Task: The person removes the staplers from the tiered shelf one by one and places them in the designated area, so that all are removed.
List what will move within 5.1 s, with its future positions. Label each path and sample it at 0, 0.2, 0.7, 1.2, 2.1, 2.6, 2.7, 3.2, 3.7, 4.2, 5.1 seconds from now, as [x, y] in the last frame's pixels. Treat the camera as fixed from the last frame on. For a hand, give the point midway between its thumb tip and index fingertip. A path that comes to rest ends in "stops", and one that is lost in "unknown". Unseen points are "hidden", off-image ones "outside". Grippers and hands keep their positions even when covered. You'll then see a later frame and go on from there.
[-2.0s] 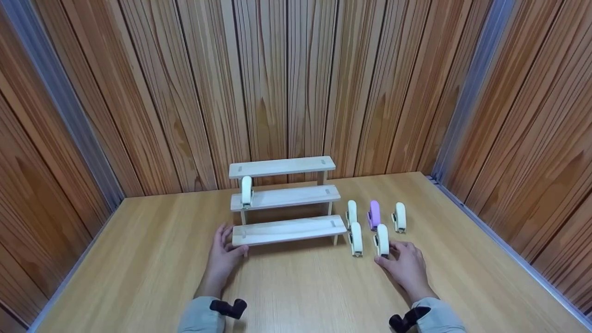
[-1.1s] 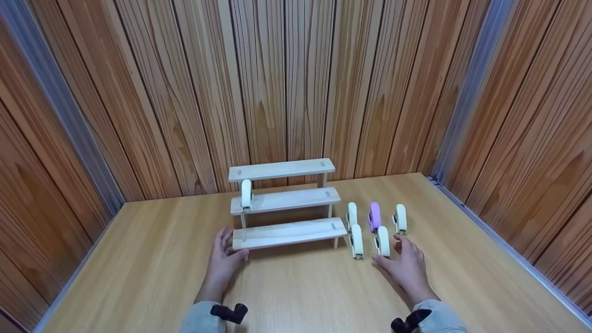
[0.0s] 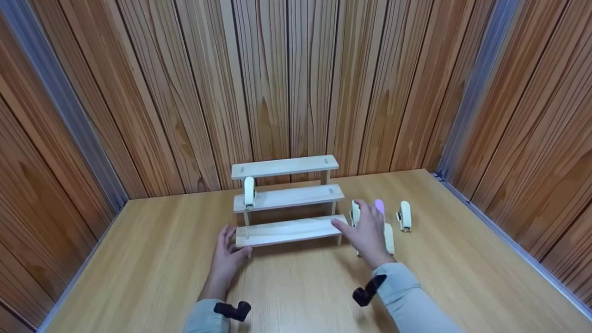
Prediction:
pale green stapler: [250, 191] [250, 191] [250, 191] [250, 191] [250, 191] [250, 191] [250, 191] [250, 191] [255, 194] [263, 200] [293, 203]
right hand: [348, 211] [332, 209] [303, 208] [281, 208] [258, 203] [253, 200] [253, 200] [253, 200] [257, 204] [267, 210] [297, 214]

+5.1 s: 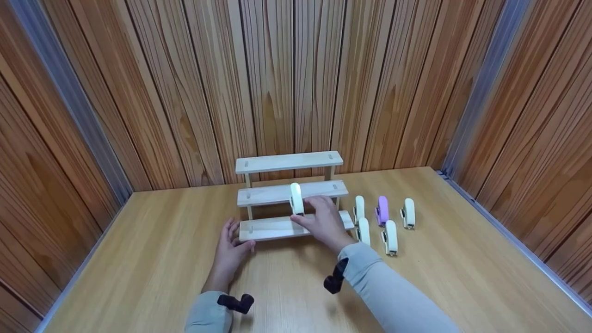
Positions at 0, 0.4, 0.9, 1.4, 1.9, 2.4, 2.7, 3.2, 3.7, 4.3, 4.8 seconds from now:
pale green stapler: [296, 198] [309, 199] [329, 201] [351, 203] [375, 206] [398, 208] [407, 212] [415, 221] [419, 229] [417, 235] [417, 237]
right hand: [300, 210] [313, 211] [334, 212] [355, 215] [378, 217] [401, 218] [409, 223] [416, 231] [420, 238] [419, 244] [420, 247]

